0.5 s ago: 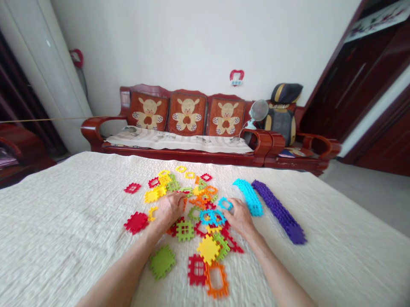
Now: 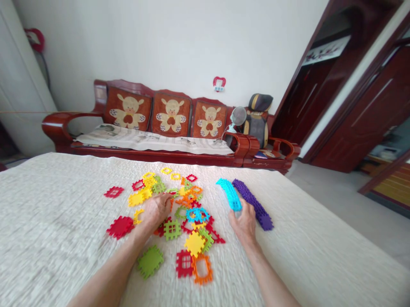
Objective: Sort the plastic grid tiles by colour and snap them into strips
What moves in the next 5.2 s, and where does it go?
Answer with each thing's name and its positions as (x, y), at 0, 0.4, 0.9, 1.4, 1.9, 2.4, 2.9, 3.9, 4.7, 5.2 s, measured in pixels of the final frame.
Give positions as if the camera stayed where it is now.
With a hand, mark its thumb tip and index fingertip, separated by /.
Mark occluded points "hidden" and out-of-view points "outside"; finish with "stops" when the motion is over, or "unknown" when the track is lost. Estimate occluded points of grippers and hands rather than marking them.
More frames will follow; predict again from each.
light blue round-hole tile: (202, 216) (202, 216) (202, 216) (203, 214) (204, 217) (205, 216) (218, 206) hidden hidden hidden
light blue round-hole tile: (193, 215) (193, 215) (193, 215) (194, 213) (197, 214) (192, 205) (192, 207) (200, 207) (203, 212) (201, 217)
left hand: (168, 199)/(173, 198) (168, 199)/(172, 198) (168, 199)/(173, 197) (192, 218)/(192, 209) (195, 220)/(198, 217) (190, 212)/(192, 207) (190, 213)/(192, 206) (196, 216)/(198, 196) (196, 212)/(199, 213) (195, 210)/(200, 213)
right hand: (233, 208)/(238, 198) (235, 209)/(240, 200) (233, 208)/(237, 196) (209, 218)/(206, 209) (201, 223)/(202, 210) (205, 221)/(203, 207) (218, 212)/(220, 198) (208, 212)/(207, 205) (208, 214)/(204, 210) (203, 225)/(199, 208)

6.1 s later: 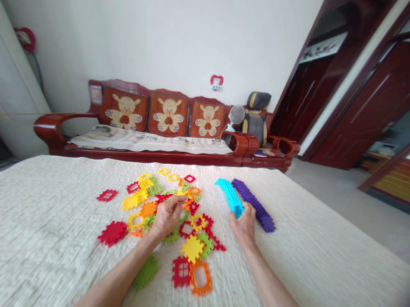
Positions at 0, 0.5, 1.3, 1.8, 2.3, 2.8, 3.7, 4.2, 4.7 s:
red open frame tile: (133, 188) (133, 188) (133, 187) (144, 186) (144, 186) (144, 186) hidden hidden (143, 200)
solid red square tile: (113, 233) (113, 233) (113, 233) (113, 233) (122, 232) (135, 231) stops
solid yellow square tile: (131, 202) (131, 202) (131, 202) (152, 202) (149, 204) stops
left hand: (180, 204)/(186, 202) (164, 193)/(169, 190) (126, 188)/(126, 186) (150, 193)/(154, 191) (141, 199)/(146, 197) (144, 191)/(149, 190) (153, 187)/(154, 183) (147, 192)/(151, 189) (143, 191)/(146, 188)
right hand: (234, 211)/(241, 202) (223, 215)/(221, 203) (214, 217)/(211, 209) (213, 217)/(210, 210) (211, 217)/(208, 209) (198, 206)/(196, 198) (194, 194)/(191, 191) (192, 192)/(189, 187) (184, 195)/(180, 193)

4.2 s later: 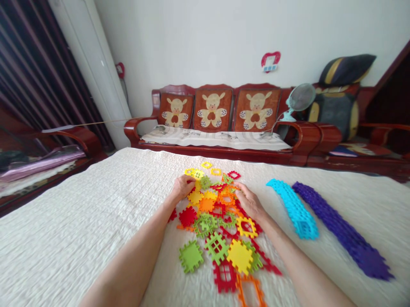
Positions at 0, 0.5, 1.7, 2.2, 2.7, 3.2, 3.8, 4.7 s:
red triangle tile: hidden hidden (231, 207) (235, 209) (248, 198) (244, 195) stops
red triangle tile: (272, 268) (272, 268) (272, 268) (272, 268) (272, 268) (272, 268) (272, 268) (257, 221)
left hand: (192, 183)/(196, 181) (189, 181)/(192, 179) (209, 194)/(213, 186) (221, 215)/(223, 207) (220, 215)/(223, 206) (219, 207)/(221, 197) (213, 212)/(216, 205) (250, 225)/(248, 236)
right hand: (238, 190)/(234, 184) (229, 192)/(225, 189) (232, 216)/(226, 209) (233, 207)/(233, 208) (251, 195)/(247, 185) (242, 197)/(243, 193) (243, 195)/(242, 191) (248, 199)/(242, 190)

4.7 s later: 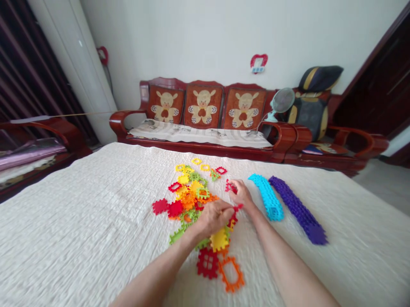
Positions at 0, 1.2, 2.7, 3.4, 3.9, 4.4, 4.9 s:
red triangle tile: (231, 187) (216, 185) (213, 190) (241, 174) stops
red triangle tile: (237, 208) (214, 186) (213, 191) (241, 174) stops
left hand: (232, 212)/(230, 221) (213, 191)/(216, 186) (191, 179)/(188, 181) (150, 180)/(150, 176) (152, 180)/(152, 175) (152, 180)/(153, 175) (156, 182)/(158, 177)
right hand: (232, 192)/(228, 184) (213, 186)/(214, 181) (217, 194)/(210, 189) (246, 176)/(243, 174) (244, 176)/(242, 174) (245, 176)/(241, 175) (212, 197)/(209, 197)

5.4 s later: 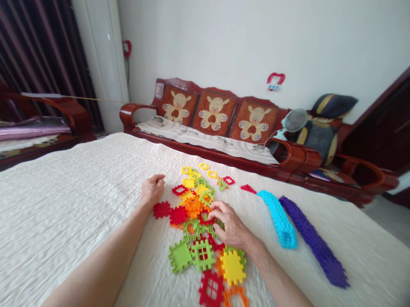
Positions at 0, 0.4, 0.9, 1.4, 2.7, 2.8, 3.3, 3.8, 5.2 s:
red cut-out tile: (206, 218) (222, 202) (244, 204) (248, 198) (252, 190) stops
red square frame tile: (229, 181) (229, 181) (229, 181) (229, 181) (229, 181) (225, 180) (224, 191) (236, 193) (234, 201)
green triangle tile: (222, 185) (222, 185) (222, 185) (222, 185) (222, 185) (222, 185) (219, 189) (230, 201) (230, 201)
right hand: (218, 225)/(209, 222) (231, 200)/(225, 196) (247, 201)/(250, 194) (244, 199)/(248, 192) (233, 184)/(230, 179) (225, 183)/(225, 179) (228, 201)/(221, 191) (242, 192)/(237, 186) (237, 208)/(230, 194)

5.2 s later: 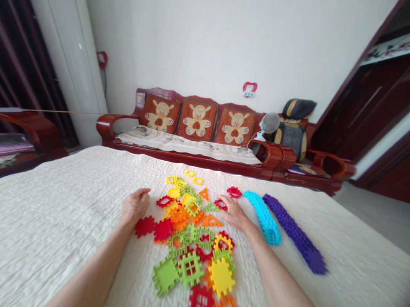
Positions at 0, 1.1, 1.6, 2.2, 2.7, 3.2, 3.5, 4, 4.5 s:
red four-pane window tile: hidden hidden hidden hidden hidden (183, 211) (183, 208) (181, 205) (189, 202)
solid red square tile: (145, 226) (145, 226) (145, 226) (145, 226) (145, 226) (145, 226) (145, 226) (158, 240) (145, 225)
red square frame tile: (221, 205) (235, 193) stops
left hand: (145, 194)/(149, 191) (146, 195)/(149, 192) (145, 195)/(149, 192) (147, 195)/(151, 192) (174, 213)/(176, 214) (172, 211)/(182, 203) (183, 205)/(181, 203) (178, 200)/(177, 201) (191, 204)/(190, 206)
right hand: (224, 212)/(216, 198) (232, 194)/(240, 188) (231, 195)/(240, 190) (236, 195)/(241, 190) (236, 219)/(236, 212) (233, 220)/(231, 214) stops

